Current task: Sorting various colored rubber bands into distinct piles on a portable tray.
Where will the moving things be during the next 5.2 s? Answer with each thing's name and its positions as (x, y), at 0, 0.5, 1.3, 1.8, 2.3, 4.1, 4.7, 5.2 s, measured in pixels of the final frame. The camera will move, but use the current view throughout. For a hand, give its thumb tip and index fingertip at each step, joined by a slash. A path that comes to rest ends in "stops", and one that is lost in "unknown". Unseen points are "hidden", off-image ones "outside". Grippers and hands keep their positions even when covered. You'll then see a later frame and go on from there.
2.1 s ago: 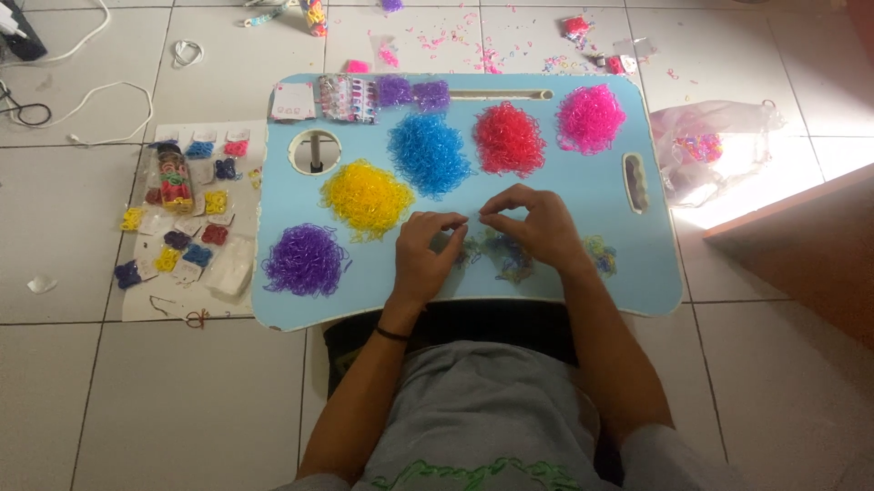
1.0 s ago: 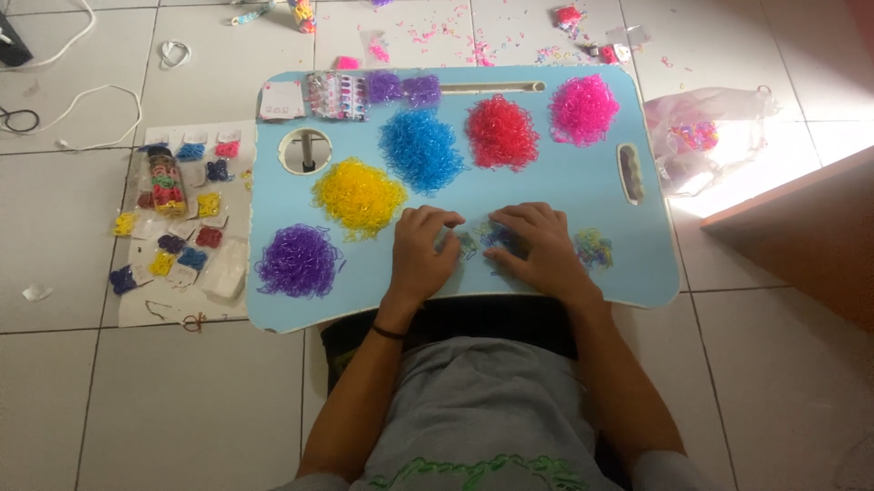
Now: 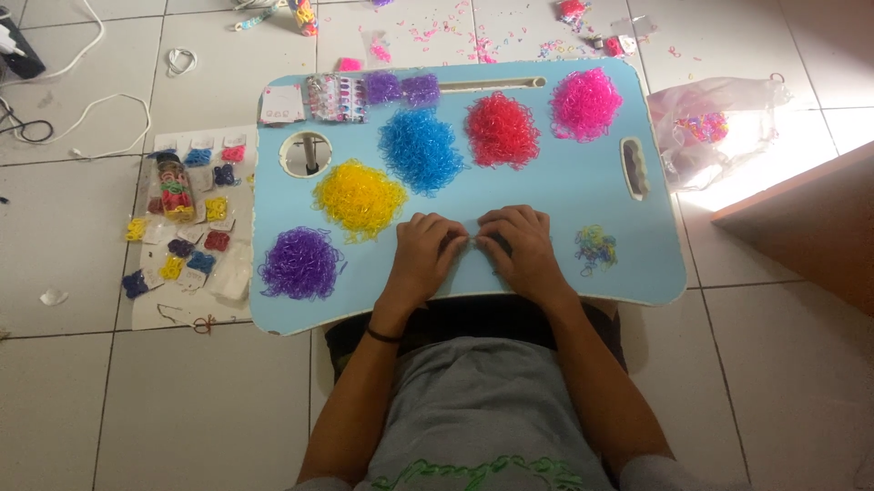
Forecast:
blue rubber band: hidden hidden (468, 239) (478, 225) (440, 145) hidden hidden hidden
left hand: (463, 237)/(462, 236) (463, 235)/(463, 231) (469, 243)/(469, 238) (454, 224)/(460, 229) (429, 213)/(441, 219) unknown
right hand: (479, 239)/(479, 238) (477, 244)/(479, 231) (474, 250)/(470, 241) (484, 223)/(480, 223) (445, 152)/(439, 145) (601, 395)/(600, 397) (606, 440)/(600, 454) (596, 414)/(606, 424)

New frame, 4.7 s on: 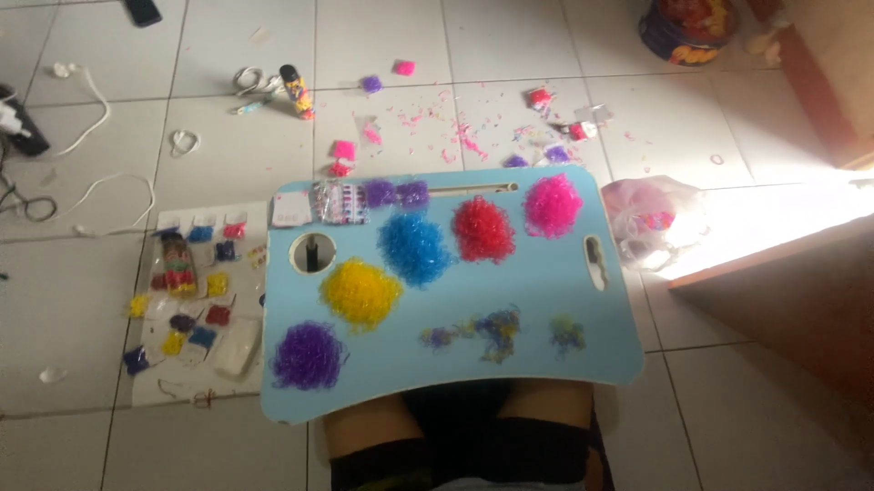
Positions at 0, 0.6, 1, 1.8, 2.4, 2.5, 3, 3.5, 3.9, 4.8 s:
blue rubber band: hidden hidden hidden (427, 281) (429, 268) (435, 246) hidden hidden hidden hidden
right hand: (583, 466)/(578, 480) (575, 440)/(583, 450) (542, 334)/(543, 329) (435, 298)/(434, 275) (440, 296)/(442, 287) (441, 295)/(444, 284) (504, 276)/(486, 266) (476, 273)/(473, 271) (454, 296)/(457, 286) (459, 289)/(463, 289)

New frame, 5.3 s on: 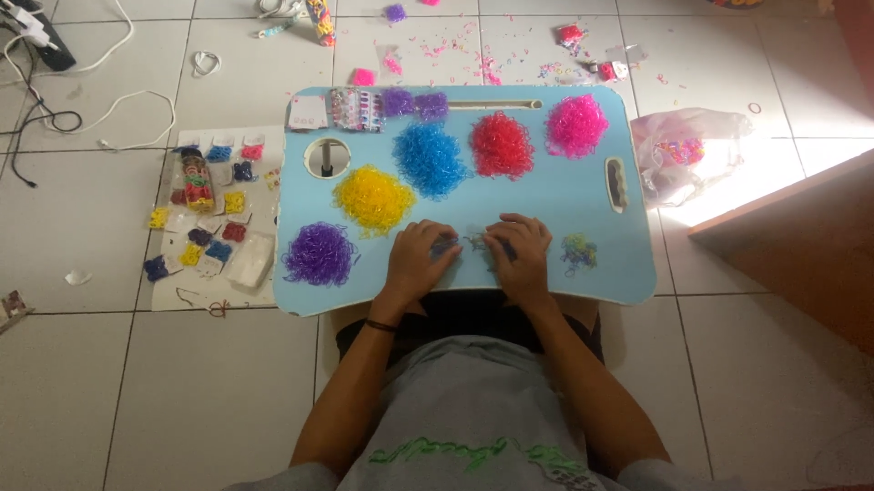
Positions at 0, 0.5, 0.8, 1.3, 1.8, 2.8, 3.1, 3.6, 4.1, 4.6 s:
left hand: (459, 246)/(455, 236) (481, 234)/(483, 231) (474, 239)/(472, 236) (477, 240)/(478, 236) (466, 232)/(465, 232) (450, 241)/(449, 238) (458, 237)/(452, 241) (466, 248)/(462, 248) (477, 242)/(475, 238) (432, 193)/(426, 188)

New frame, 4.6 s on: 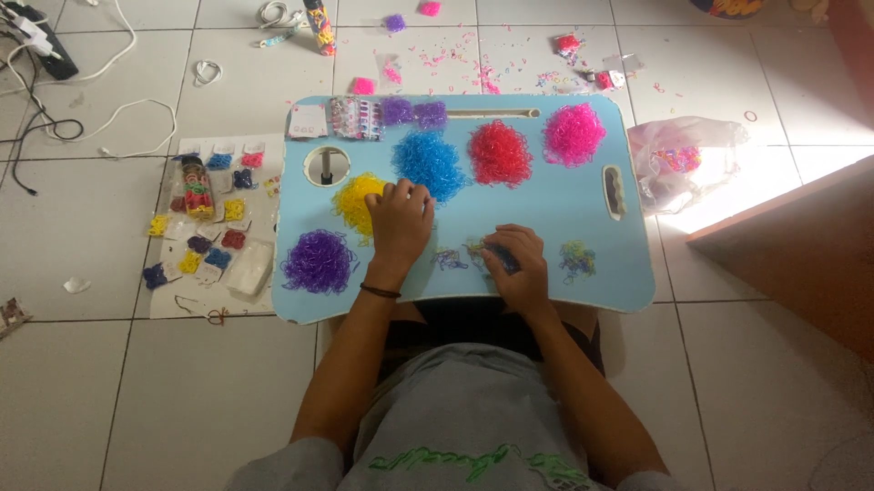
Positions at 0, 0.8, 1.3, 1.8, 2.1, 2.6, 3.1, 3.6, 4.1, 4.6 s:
left hand: (431, 200)/(425, 194) (457, 265)/(463, 248) stops
right hand: (482, 249)/(485, 243) (482, 249)/(485, 243) (483, 249)/(486, 243) (484, 249)/(487, 242) (484, 250)/(487, 243) (484, 250)/(487, 244) (468, 254)/(472, 242) (495, 245)/(505, 223) (466, 249)/(485, 205) (476, 253)/(475, 242)

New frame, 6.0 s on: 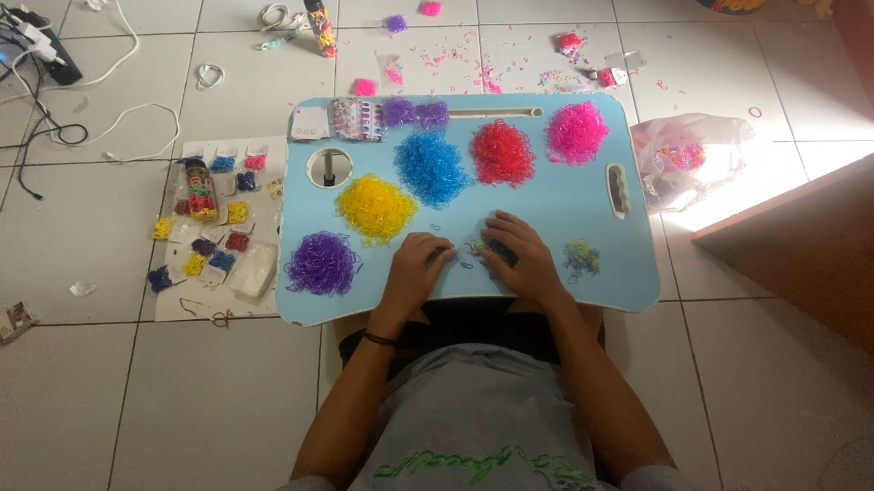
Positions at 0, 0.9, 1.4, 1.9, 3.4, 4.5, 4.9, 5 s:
left hand: (452, 252)/(452, 248) (450, 265)/(456, 252) (453, 264)/(449, 261) (453, 266)/(451, 261) (482, 254)/(476, 247) (470, 244)/(467, 243) stops
right hand: (479, 253)/(481, 234) (481, 252)/(482, 233) (481, 252)/(481, 235) (481, 252)/(482, 234) (486, 253)/(485, 250) stops

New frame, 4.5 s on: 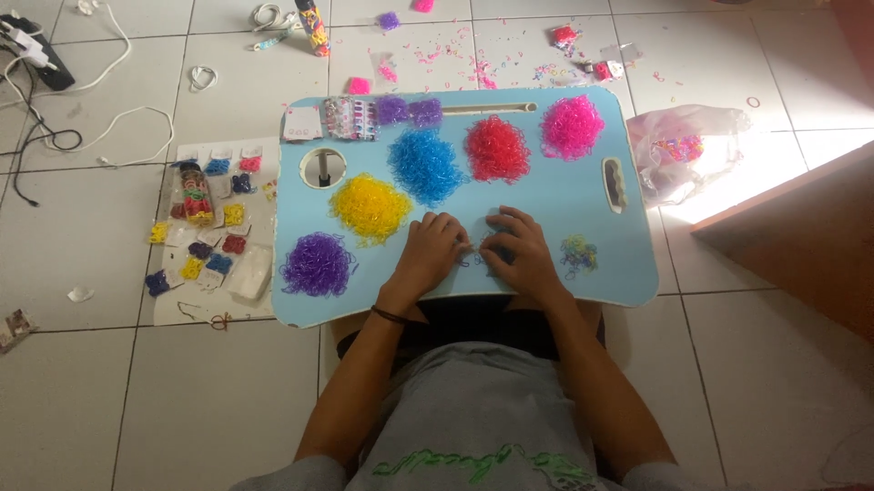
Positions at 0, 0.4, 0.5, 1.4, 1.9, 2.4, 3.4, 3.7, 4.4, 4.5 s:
small bunch of blue rubber bands: hidden hidden hidden (484, 241) (471, 247) (491, 237) (486, 240) (451, 208) (430, 176) hidden
left hand: (466, 243)/(463, 241) (468, 242)/(468, 243) (467, 240)/(465, 241) (480, 244)/(480, 240) (473, 246)/(469, 241) (487, 242)/(486, 239) (484, 234)/(485, 242) (454, 206)/(453, 207) (430, 183)/(430, 172) (430, 190)/(430, 181)
right hand: (479, 250)/(482, 246) (483, 247)/(484, 247) (483, 250)/(485, 249) (482, 251)/(483, 244) (490, 242)/(491, 241) (493, 239)/(490, 235) (486, 249)/(495, 217) stops

